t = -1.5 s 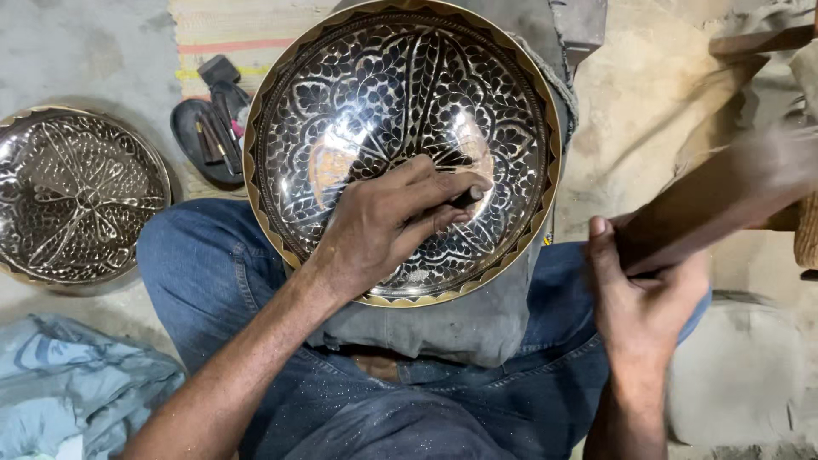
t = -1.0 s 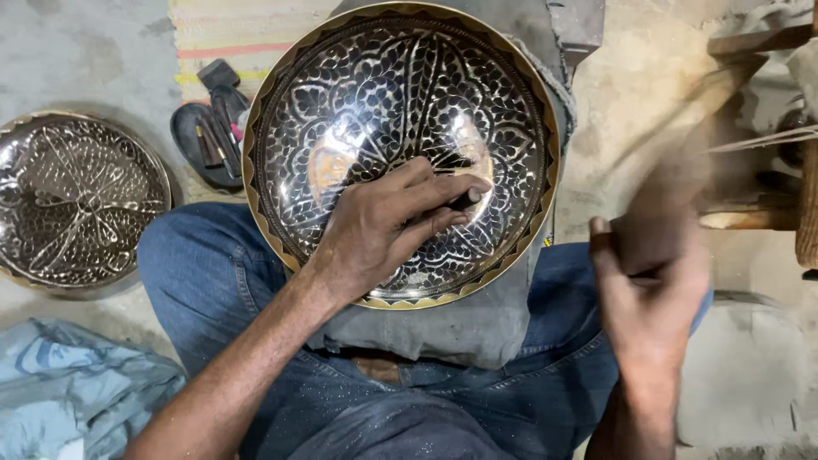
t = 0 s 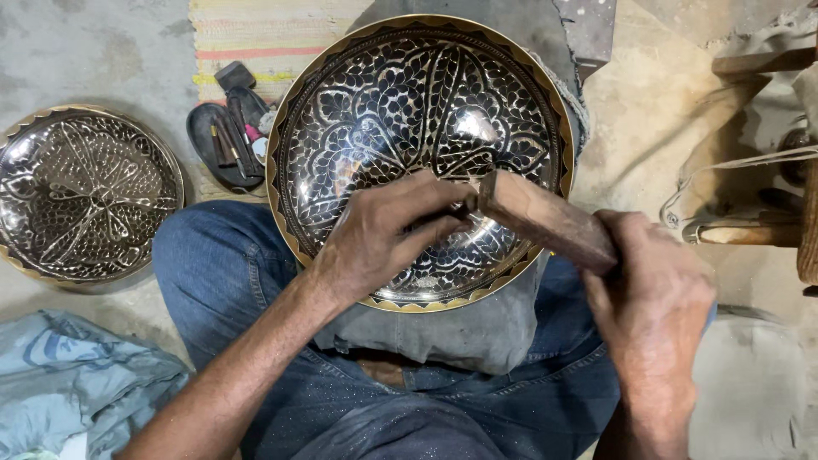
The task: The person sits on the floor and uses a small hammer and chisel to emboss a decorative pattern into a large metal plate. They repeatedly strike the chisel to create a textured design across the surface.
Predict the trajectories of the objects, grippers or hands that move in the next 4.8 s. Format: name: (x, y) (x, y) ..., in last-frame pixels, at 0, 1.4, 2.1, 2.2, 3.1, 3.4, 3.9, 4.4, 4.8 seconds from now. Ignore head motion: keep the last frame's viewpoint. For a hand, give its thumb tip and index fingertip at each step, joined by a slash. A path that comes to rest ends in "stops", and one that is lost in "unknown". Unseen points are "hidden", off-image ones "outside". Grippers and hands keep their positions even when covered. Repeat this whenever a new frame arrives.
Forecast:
wooden block mallet: (552, 225) (546, 228) (539, 234) (569, 231) (650, 293) (633, 294) (608, 228) (557, 209) (560, 203)
small metal chisel: (460, 206) (457, 209) (459, 211) (465, 210) (359, 264) (373, 260) (458, 197) (464, 203) (466, 192)
large engraved black brass plate: (419, 162) (419, 162) (419, 162) (419, 162) (421, 187) (422, 190) (415, 175) (416, 163) (416, 163)
left hand: (458, 230)/(469, 198) (458, 229)/(473, 196) (456, 232)/(473, 198) (455, 234)/(476, 199) (385, 253)/(370, 229) (396, 252)/(387, 220) (463, 217)/(471, 186) (462, 223)/(476, 200) (463, 218)/(475, 189)
right hand: (589, 268)/(607, 230) (594, 265)/(606, 228) (578, 277)/(594, 240) (572, 274)/(598, 242) (558, 263)/(579, 265) (551, 262)/(573, 261) (547, 246)/(570, 232) (574, 244)/(595, 202) (591, 242)/(606, 207)

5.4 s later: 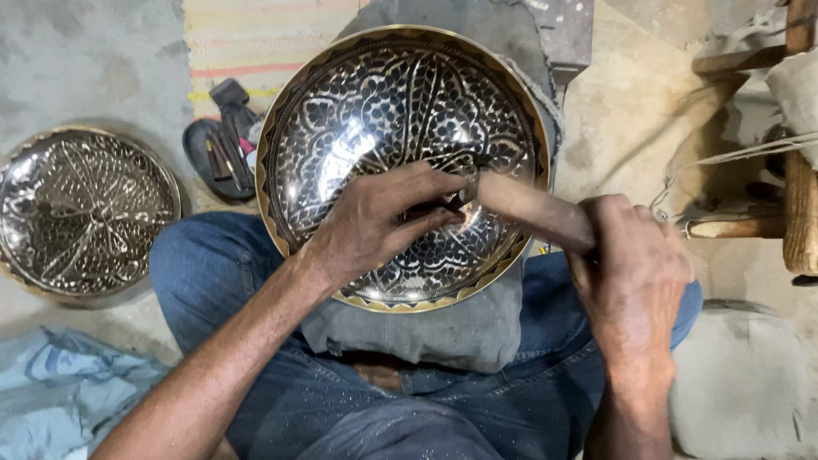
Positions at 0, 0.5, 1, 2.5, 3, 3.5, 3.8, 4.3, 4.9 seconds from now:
wooden block mallet: (542, 213) (562, 212) (567, 212) (559, 220) (567, 227) (560, 232) (561, 235) (540, 233) (540, 232)
small metal chisel: (455, 199) (457, 196) (461, 197) (473, 197) stops
left hand: (452, 222)/(466, 192) (453, 222)/(469, 195) (457, 223)/(475, 193) (465, 225)/(486, 185) (465, 226)/(492, 186) stops
right hand: (569, 245)/(587, 215) (574, 244)/(596, 210) (571, 246)/(593, 213) (575, 252)/(594, 220) (565, 246)/(589, 223) (558, 261)/(584, 234) (557, 265)/(581, 238) (562, 268)/(578, 239) (563, 268)/(582, 242)

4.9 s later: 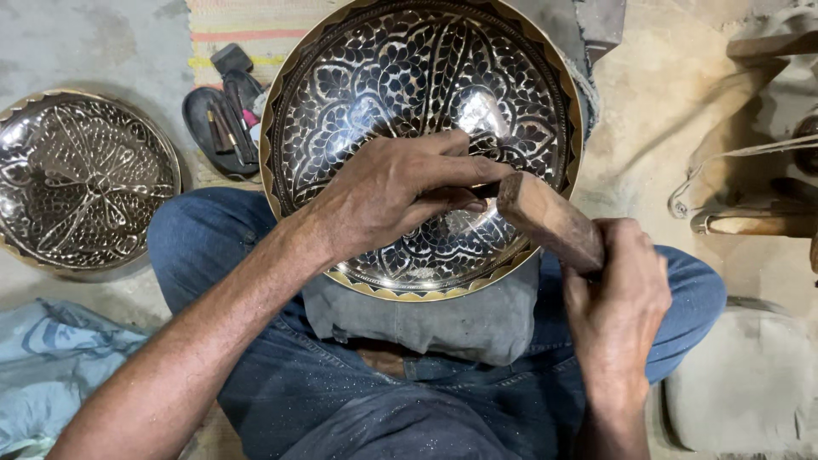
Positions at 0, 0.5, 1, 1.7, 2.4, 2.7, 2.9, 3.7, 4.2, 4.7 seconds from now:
wooden block mallet: (553, 224) (581, 221) (588, 208) (557, 218) (540, 204) (555, 201) (544, 202) (538, 197) (541, 200) (582, 191)
small metal chisel: (487, 189) (462, 174) (444, 172) (462, 175) (454, 184) (461, 180) (455, 180) (453, 179) (450, 179) (461, 175)
left hand: (477, 214)/(510, 174) (485, 205)/(505, 178) (448, 197)/(456, 162) (461, 203)/(471, 168) (458, 204)/(468, 172) (460, 206)/(473, 175) (457, 203)/(472, 173) (458, 203)/(470, 170) stops
right hand: (576, 262)/(599, 236) (565, 247)/(593, 225) (542, 237)/(565, 209) (576, 258)/(591, 196) (579, 253)/(600, 204) (586, 242)/(605, 193) (585, 250)/(602, 201) (580, 248)/(598, 205) (587, 245)/(604, 201) (588, 238)/(622, 186)

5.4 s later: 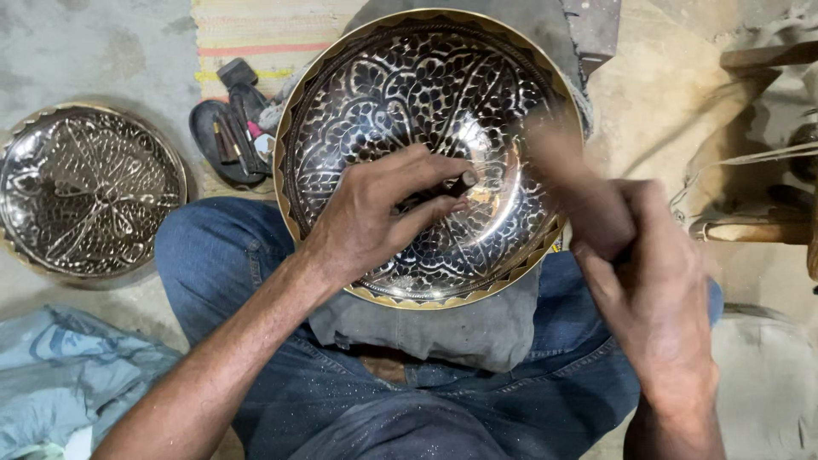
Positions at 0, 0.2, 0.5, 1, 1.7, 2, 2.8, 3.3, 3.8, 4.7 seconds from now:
wooden block mallet: (584, 194) (569, 198) (590, 187) (536, 206) (533, 205) (553, 215) (543, 212) (537, 216) (536, 224) (578, 220)
right hand: (579, 242)/(615, 193) (590, 252)/(615, 201) (587, 238)/(623, 190) (579, 258)/(598, 219) (579, 248)/(597, 213) (582, 261)/(600, 207) (576, 263)/(594, 220) (578, 268)/(597, 225) (578, 270)/(591, 216) (578, 259)/(609, 219)

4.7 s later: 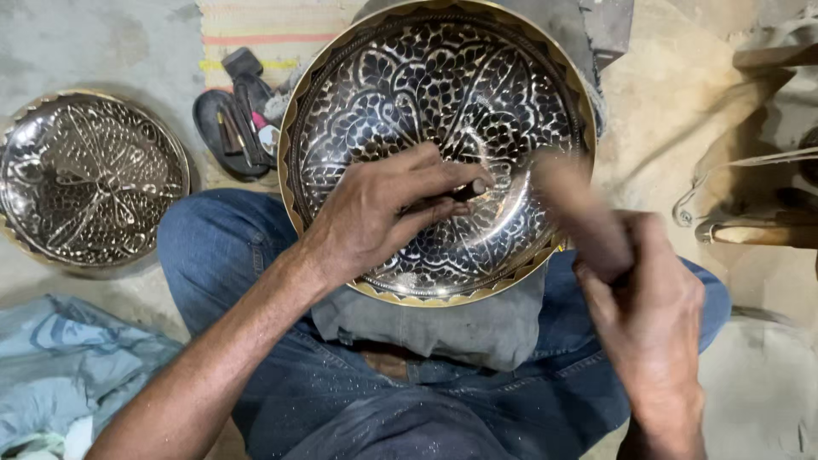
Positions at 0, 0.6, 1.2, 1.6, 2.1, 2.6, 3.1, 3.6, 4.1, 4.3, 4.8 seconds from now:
wooden block mallet: (585, 220) (580, 222) (549, 215) (688, 201) (592, 211) (553, 220) (586, 214) (539, 222) (618, 219) (589, 203) (575, 207)
small metal chisel: (469, 190) (467, 194) (462, 183) (464, 183) (465, 180) (468, 182) (471, 182) (462, 184) (405, 183) (425, 188) (433, 217)
left hand: (455, 217)/(481, 180) (453, 220)/(480, 180) (457, 206)/(475, 175) (454, 207)/(473, 171) (454, 207)/(474, 174) (457, 207)/(482, 168) (459, 207)/(490, 169) (452, 207)/(483, 168) (423, 202)/(426, 169) (429, 212)/(429, 178) (434, 233)/(435, 201)
right hand: (583, 259)/(617, 219) (575, 268)/(608, 231) (586, 276)/(600, 221) (585, 232)/(631, 212) (578, 257)/(618, 217) (579, 260)/(604, 223) (571, 266)/(609, 221) (572, 272)/(590, 232) (569, 250)/(603, 235) (551, 239)/(584, 218) (549, 245)/(587, 212)

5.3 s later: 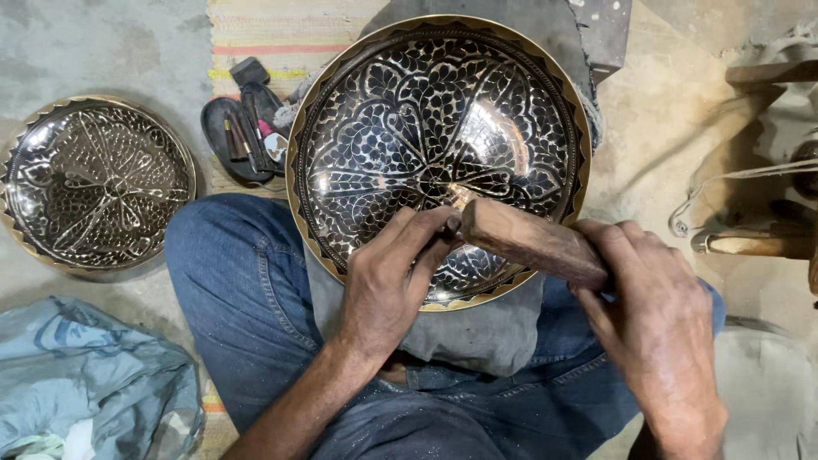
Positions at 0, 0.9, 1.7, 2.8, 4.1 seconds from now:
wooden block mallet: (538, 244) (544, 227) (549, 230) (595, 223) (545, 229)
right hand: (582, 295)/(586, 226) (596, 251)/(616, 210) (585, 255)/(614, 224) (585, 260)/(621, 219) (581, 258)/(605, 222)

